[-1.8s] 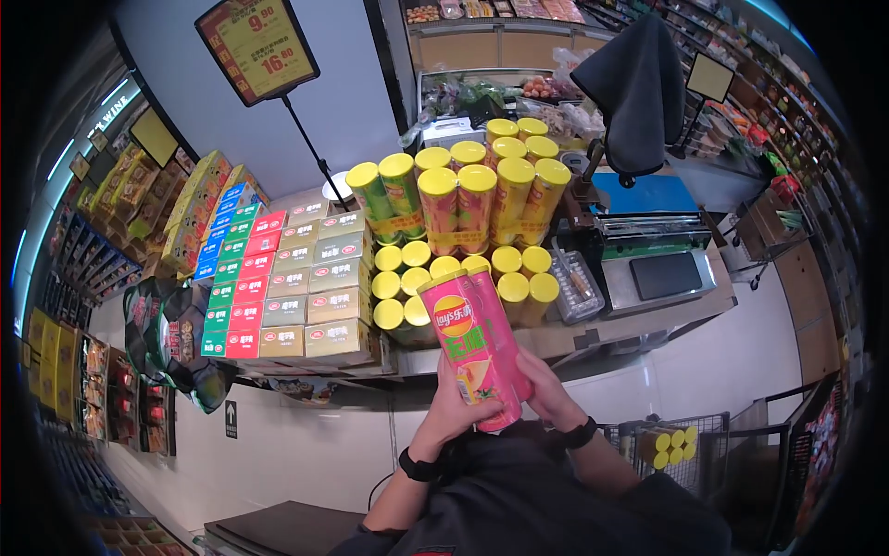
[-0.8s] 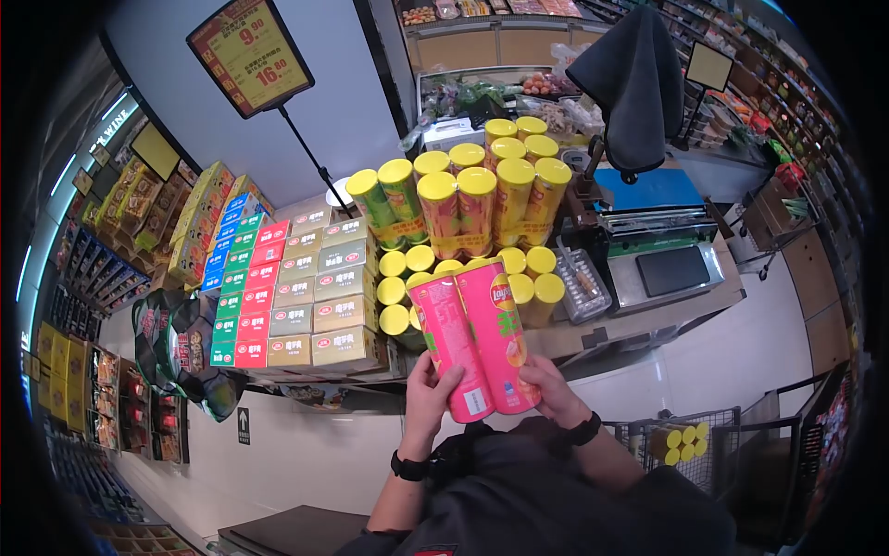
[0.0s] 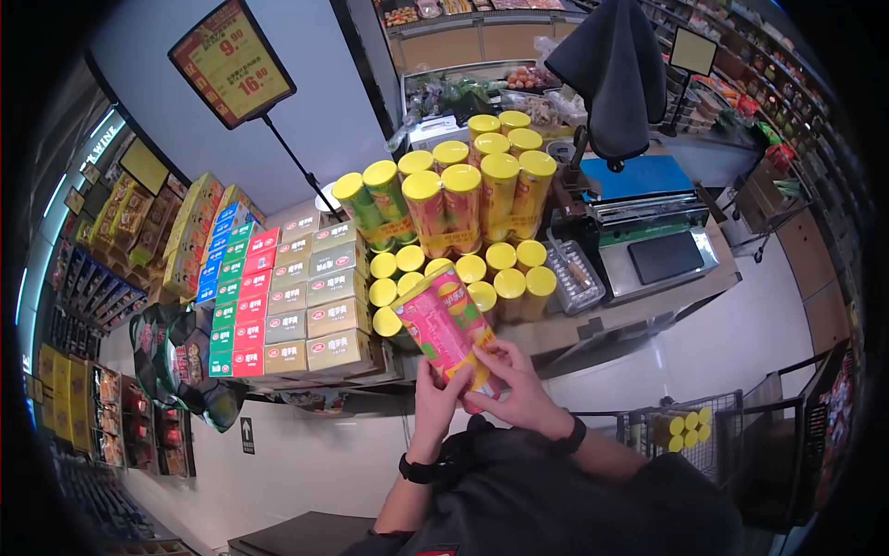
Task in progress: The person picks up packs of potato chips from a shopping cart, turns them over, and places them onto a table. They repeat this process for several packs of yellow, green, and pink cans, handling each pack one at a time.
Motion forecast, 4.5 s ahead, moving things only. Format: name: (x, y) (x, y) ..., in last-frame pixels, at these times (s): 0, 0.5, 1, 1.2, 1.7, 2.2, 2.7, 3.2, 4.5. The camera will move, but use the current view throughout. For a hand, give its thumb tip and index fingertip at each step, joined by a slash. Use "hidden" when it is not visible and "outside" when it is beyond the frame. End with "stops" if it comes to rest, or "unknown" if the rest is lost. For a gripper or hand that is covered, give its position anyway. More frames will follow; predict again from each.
pink twin pack of chip cans: (449, 331) (468, 344) (461, 346) (463, 344) (465, 357) (485, 358) (503, 345) (537, 348) (454, 246)
left hand: (466, 367)/(448, 355) (450, 370)/(451, 352) (447, 365)/(453, 356) (445, 366)/(444, 351) (456, 394)/(444, 361) (460, 372)/(440, 336) (459, 346)/(472, 336) (489, 344)/(485, 326) (436, 273)/(418, 244)
right hand: (475, 397)/(481, 348) (501, 360)/(489, 338) (505, 357)/(494, 333) (503, 360)/(493, 333) (502, 377)/(492, 337) (524, 356)/(512, 322) (559, 318)/(538, 307) (576, 308)/(551, 304) (465, 265)/(472, 230)

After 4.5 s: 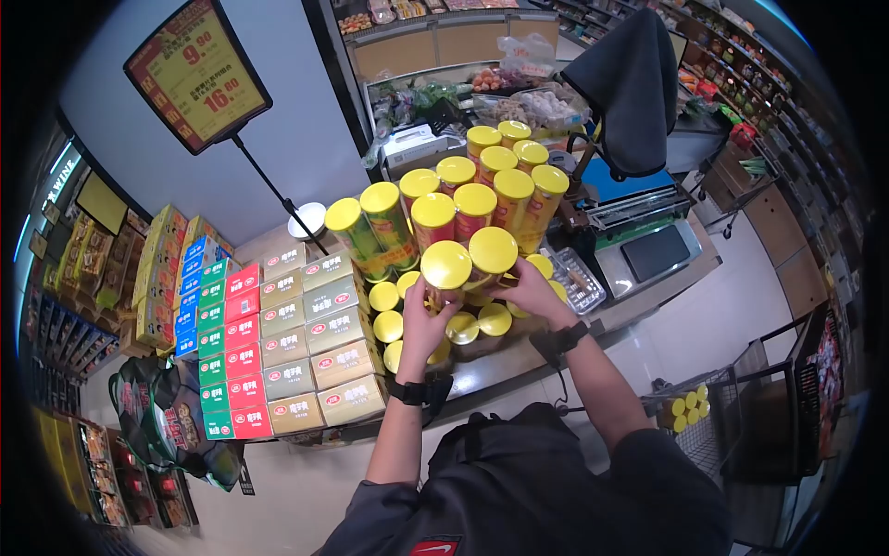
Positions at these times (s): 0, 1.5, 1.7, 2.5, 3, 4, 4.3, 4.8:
yellow twin pack of chip cans: (674, 413) (674, 413) (674, 413) (674, 413) (673, 419) (727, 424) (693, 429) (540, 432)
left hand: (456, 305)/(432, 275) (617, 370)/(620, 356) (674, 393)/(676, 382) (697, 419)/(700, 403) (671, 421)/(682, 407) (723, 418)/(737, 388) (669, 445)/(680, 401) (536, 470)/(532, 445)
right hand: (488, 294)/(490, 255) (624, 366)/(626, 350) (683, 389)/(682, 377) (688, 433)/(682, 437) (678, 425)/(688, 428) (741, 448)/(752, 434) (720, 453)/(737, 416) (574, 487)/(572, 449)

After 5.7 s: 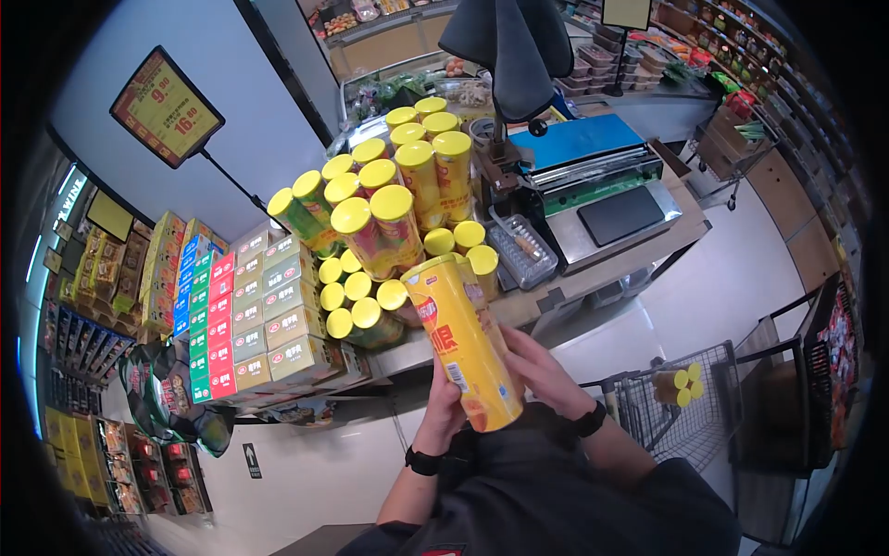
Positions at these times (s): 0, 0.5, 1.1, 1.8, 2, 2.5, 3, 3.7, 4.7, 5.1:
yellow twin pack of chip cans: (465, 341) (490, 300) (484, 279) (489, 279) (474, 293) (495, 311) (495, 300) (492, 299) (495, 319) (490, 320)
left hand: (449, 383)/(456, 336) (489, 348)/(467, 317) (474, 339)/(456, 317) (505, 335)/(448, 308) (512, 339)/(449, 306) (511, 359)/(471, 314) (476, 352)/(467, 318) (490, 353)/(462, 315) (463, 347)/(445, 320) (443, 337)/(461, 326)
right hand: (510, 353)/(498, 329) (534, 318)/(514, 312) (532, 314)/(527, 271) (524, 339)/(522, 291) (524, 345)/(518, 298) (524, 310)/(500, 312) (546, 302)/(524, 291) (537, 336)/(525, 282) (538, 310)/(527, 276) (540, 294)/(522, 288)

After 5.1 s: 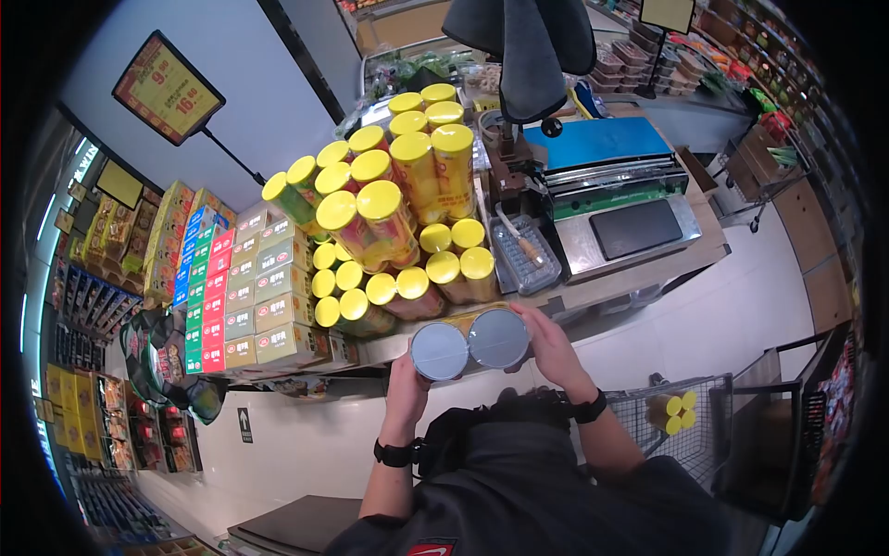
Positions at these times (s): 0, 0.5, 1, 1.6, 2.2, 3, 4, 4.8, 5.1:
yellow twin pack of chip cans: (468, 338) (473, 327) (496, 270) (463, 216) (449, 203) (438, 199) stops
left hand: (417, 349)/(438, 338) (417, 318)/(435, 307) (446, 290)/(430, 247) (445, 272)/(420, 244) (451, 267)/(426, 240) (531, 353)/(531, 317) (713, 442)/(714, 427) (677, 416)/(683, 397) (667, 419)/(666, 406)
right hand: (526, 317)/(509, 306) (522, 300)/(507, 278) (491, 276)/(503, 239) (463, 226)/(481, 194) (460, 223)/(484, 189) (533, 340)/(562, 317) (725, 473)/(728, 465) (666, 431)/(672, 439) (654, 432)/(669, 435)

